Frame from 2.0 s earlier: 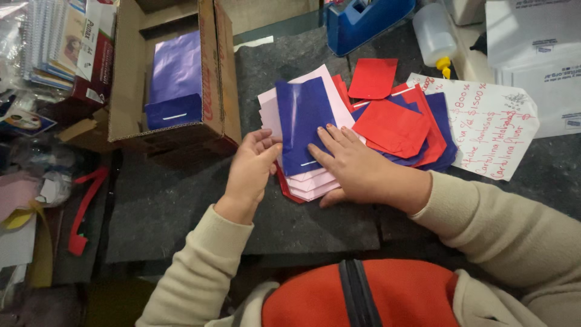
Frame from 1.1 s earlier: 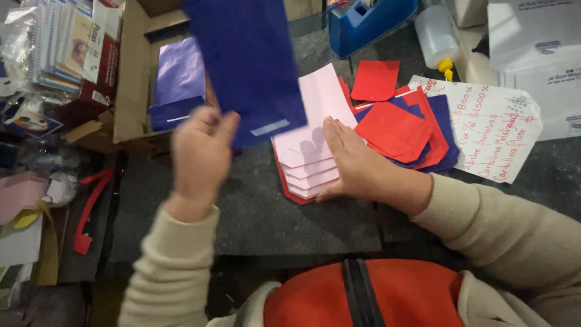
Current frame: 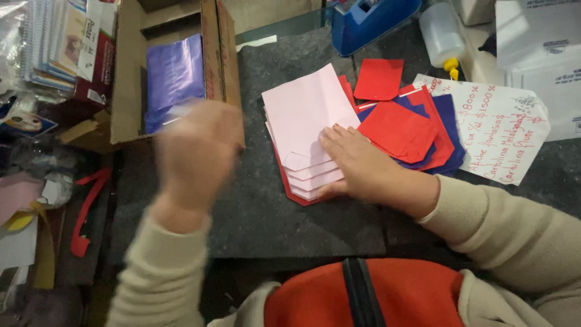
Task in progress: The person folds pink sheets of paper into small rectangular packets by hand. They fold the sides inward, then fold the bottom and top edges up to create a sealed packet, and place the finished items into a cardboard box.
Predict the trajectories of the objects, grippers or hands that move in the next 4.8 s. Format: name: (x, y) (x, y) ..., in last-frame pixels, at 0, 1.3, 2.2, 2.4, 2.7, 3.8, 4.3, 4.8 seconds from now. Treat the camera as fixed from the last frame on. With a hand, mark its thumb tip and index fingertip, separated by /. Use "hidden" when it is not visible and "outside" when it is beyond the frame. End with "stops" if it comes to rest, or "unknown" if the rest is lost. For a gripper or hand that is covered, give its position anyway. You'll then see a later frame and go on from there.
pink paper bag: (307, 115) (302, 129) (318, 146) (317, 146) (320, 145) (317, 149) stops
left hand: (227, 120)/(229, 128) (331, 160)/(319, 163) (296, 152)/(276, 139) (295, 149)/(272, 136) (296, 149)/(274, 140) (279, 146)/(266, 131) (273, 149)/(266, 140) (271, 147)/(268, 146)
right hand: (321, 196)/(323, 136) (345, 150)/(336, 135) (336, 157)/(359, 127) (337, 160)/(357, 128) (338, 160)/(357, 130) (342, 160)/(358, 129) stops

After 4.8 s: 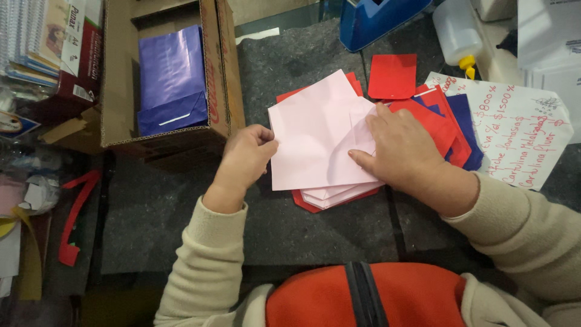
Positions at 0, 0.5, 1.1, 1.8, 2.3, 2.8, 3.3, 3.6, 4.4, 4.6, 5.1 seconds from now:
pink paper bag: (322, 146) (322, 141) (319, 130) (317, 127) (312, 129) (297, 156) (298, 170) (294, 179) (298, 187) (301, 188) (297, 179)
left hand: (277, 143)/(274, 142) (284, 139)/(287, 139) (290, 150)/(298, 139) (271, 158)/(287, 119) (268, 133)/(295, 116) (317, 145)/(322, 116) (322, 168)/(329, 135) (325, 169)/(333, 136) (340, 177)/(350, 143) (339, 181)/(349, 149) (329, 170)/(338, 140)
right hand: (353, 154)/(372, 125) (352, 152)/(369, 107) (357, 143)/(378, 93) (384, 103)/(378, 87) (380, 106)/(372, 92) (354, 141)/(358, 97) (350, 160)/(346, 106) (348, 170)/(337, 114) (359, 163)/(340, 118) (361, 156)/(343, 115) (360, 173)/(337, 111)

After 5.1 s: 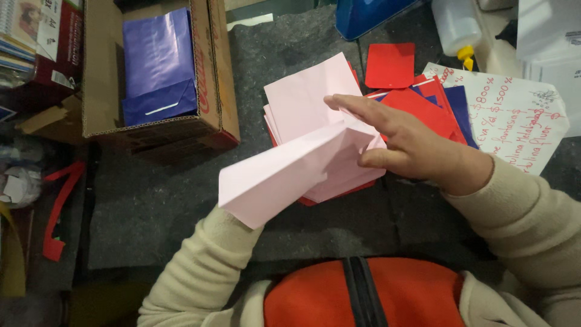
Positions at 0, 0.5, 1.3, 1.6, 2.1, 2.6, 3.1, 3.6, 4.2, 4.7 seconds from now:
pink paper bag: (292, 171) (294, 169) (296, 171) (294, 172) (297, 177) (299, 176) (297, 173) (298, 175) (329, 131) (344, 100)
left hand: (326, 162)/(335, 130) (336, 156)/(345, 124) (326, 178)/(337, 149) (319, 179)/(330, 150) (329, 179)/(340, 149) (322, 188)/(335, 160) (322, 189)/(333, 161) (337, 165)/(347, 137) (315, 146)/(326, 120) (290, 132)/(301, 121)
right hand: (358, 165)/(336, 100) (351, 167)/(329, 100) (350, 157)/(329, 97) (361, 190)/(340, 97) (348, 152)/(334, 110) (356, 133)/(341, 96) (357, 131)/(339, 106) (364, 125)/(351, 111) (404, 78)/(397, 83) (423, 60)/(419, 63)

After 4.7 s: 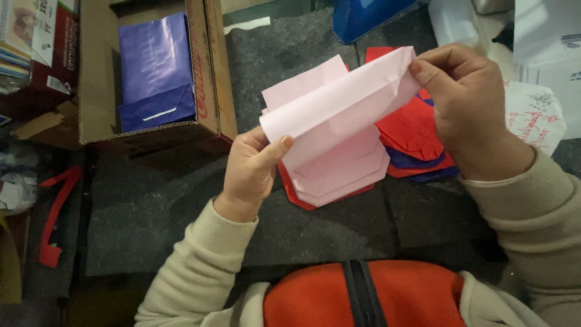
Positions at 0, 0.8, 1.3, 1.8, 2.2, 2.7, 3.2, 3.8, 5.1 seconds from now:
pink paper bag: (340, 104) (329, 111) (326, 120) (327, 128) (336, 123) (333, 129) (331, 135) (327, 132) (329, 140)
left hand: (287, 136)/(298, 125) (272, 124)/(280, 113) (264, 121)/(274, 115) (265, 126)/(274, 116) (246, 117)/(248, 102) (264, 137)/(266, 121) (265, 140)/(269, 133) (267, 143)/(264, 137) (253, 149)/(234, 128)
right hand: (417, 65)/(413, 67) (409, 80)/(416, 76) (401, 113)/(400, 104) (401, 108)/(404, 107) (414, 103)/(417, 100) (414, 107)/(412, 107) (415, 112)/(413, 109) (409, 111)/(407, 110) (393, 154)/(395, 126)

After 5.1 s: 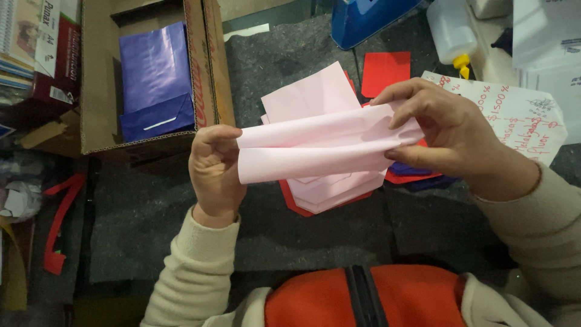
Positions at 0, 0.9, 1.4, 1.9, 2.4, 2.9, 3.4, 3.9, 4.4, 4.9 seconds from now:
pink paper bag: (329, 145) (328, 151) (328, 152) (326, 149) (327, 147) (326, 148) (336, 149) (396, 159) (386, 156) (385, 160)
left hand: (254, 155)/(235, 134) (260, 157)/(248, 140) (259, 156)/(248, 139) (258, 151)/(253, 127) (258, 147)/(254, 119) (254, 144)/(253, 124) (266, 150)/(249, 120) (376, 179)/(384, 119) (379, 171)/(375, 109) (385, 209)/(378, 140)
right hand: (392, 158)/(393, 130) (390, 143)/(385, 116) (398, 133)/(395, 122) (402, 133)/(401, 128) (407, 133)/(411, 132) (406, 146)/(414, 147) (382, 188)/(376, 115) (373, 171)/(393, 127) (380, 153)/(389, 135) (376, 159)/(389, 138)

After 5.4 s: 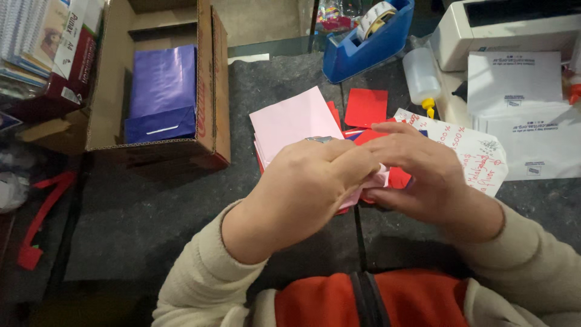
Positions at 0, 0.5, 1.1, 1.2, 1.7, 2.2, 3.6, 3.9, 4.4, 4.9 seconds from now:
pink paper bag: (372, 180) (378, 171) (370, 166) (371, 166) (359, 129) (350, 129) (346, 143) (346, 143) (352, 146) (358, 145)
left hand: (371, 185)/(376, 166) (360, 182)/(370, 158) (370, 179)/(383, 162) (377, 183)/(382, 167) (299, 102)/(305, 93) (265, 92)/(273, 84) (285, 112)/(289, 117) (283, 121)/(288, 121) (306, 148)/(307, 140) (334, 159)/(332, 157)
right hand: (364, 192)/(367, 160) (379, 181)/(381, 165) (378, 173)/(380, 164) (378, 174)/(379, 165) (396, 202)/(424, 128) (398, 175)/(419, 144) (397, 171)/(413, 163) (398, 168)/(418, 164) (399, 166)/(418, 163) (388, 172)/(407, 163)

